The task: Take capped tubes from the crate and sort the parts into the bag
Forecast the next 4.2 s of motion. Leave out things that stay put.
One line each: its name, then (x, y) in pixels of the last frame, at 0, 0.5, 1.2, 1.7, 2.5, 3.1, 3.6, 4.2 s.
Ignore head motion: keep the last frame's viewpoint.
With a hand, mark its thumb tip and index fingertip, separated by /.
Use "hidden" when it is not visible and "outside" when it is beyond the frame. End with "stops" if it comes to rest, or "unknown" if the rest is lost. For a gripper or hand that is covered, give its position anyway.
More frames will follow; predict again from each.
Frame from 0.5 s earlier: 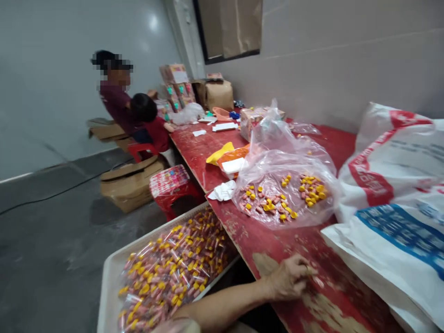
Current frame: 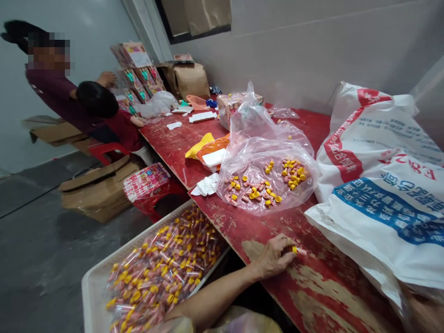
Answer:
yellow-capped tube with pink insert: (298, 251) (304, 253) (321, 276) (325, 274) (333, 270) (312, 272) (309, 272) (331, 283)
left hand: (294, 257)/(299, 251) (300, 256)/(295, 246) (315, 280)/(325, 277) (303, 271)/(313, 263) (299, 267)/(299, 257) (307, 276)/(307, 267) (304, 271)/(308, 264) (294, 264)/(298, 254)

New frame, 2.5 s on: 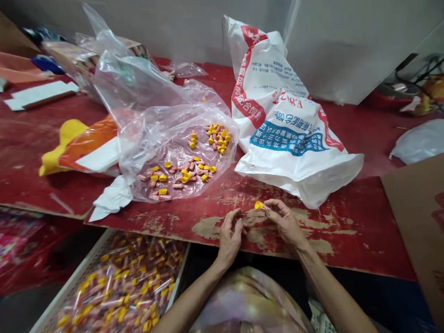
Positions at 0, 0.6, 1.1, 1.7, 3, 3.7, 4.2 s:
yellow-capped tube with pink insert: (262, 206) (249, 218) (247, 219) (263, 216) (279, 222) (279, 221) (260, 217)
left hand: (241, 220)/(241, 211) (246, 224)/(247, 216) (243, 222)/(246, 213) (237, 220)/(238, 211) (238, 223)/(243, 216) (241, 222)/(247, 215) (245, 227)/(248, 218)
right hand: (265, 212)/(263, 206) (259, 224)/(254, 222) (254, 224)/(250, 216) (267, 220)/(264, 214) (279, 222)/(284, 225) (279, 222)/(283, 225) (265, 223)/(264, 216)

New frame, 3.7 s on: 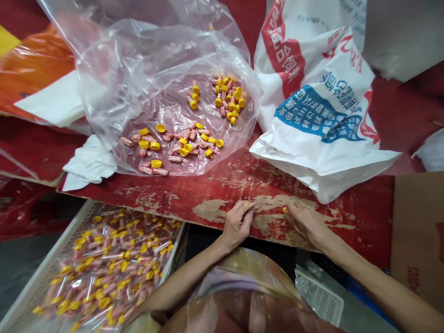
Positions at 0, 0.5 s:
yellow-capped tube with pink insert: (287, 211) (274, 210)
left hand: (252, 212)/(259, 205) (257, 219)/(260, 209)
right hand: (288, 213)/(289, 215) (280, 218)/(277, 209)

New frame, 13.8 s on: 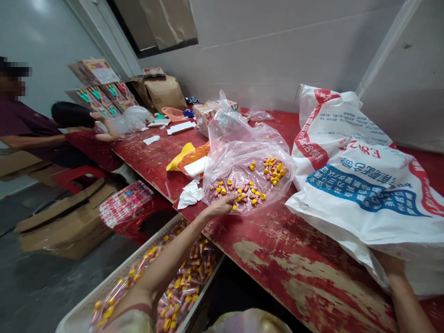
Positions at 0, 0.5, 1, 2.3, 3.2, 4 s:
yellow cap with pink insert: hidden (247, 215) (245, 216) (247, 218) (241, 216) (286, 238)
clear plastic tube: hidden hidden hidden hidden (270, 212) (308, 245)
left hand: (234, 209)/(243, 196) (251, 217)/(251, 200) (247, 217)/(248, 198) (247, 219)/(253, 200) (243, 216)/(243, 213) (284, 239)/(278, 232)

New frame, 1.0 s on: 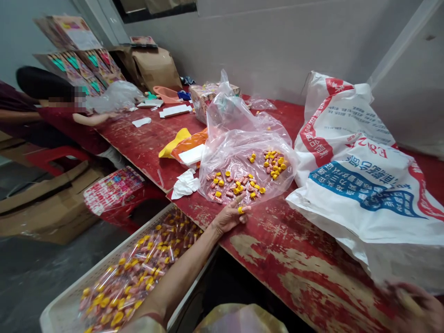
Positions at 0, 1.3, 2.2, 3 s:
yellow cap with pink insert: (243, 210) (246, 213) (240, 211) (287, 235)
clear plastic tube: hidden hidden (269, 207) (308, 242)
left hand: (246, 212)/(247, 192) (246, 214)/(253, 193) (242, 211)/(242, 207) (285, 237)/(278, 228)
right hand: (373, 279)/(379, 274) (250, 194)/(251, 191) (266, 203)/(268, 199) (305, 245)/(310, 237)

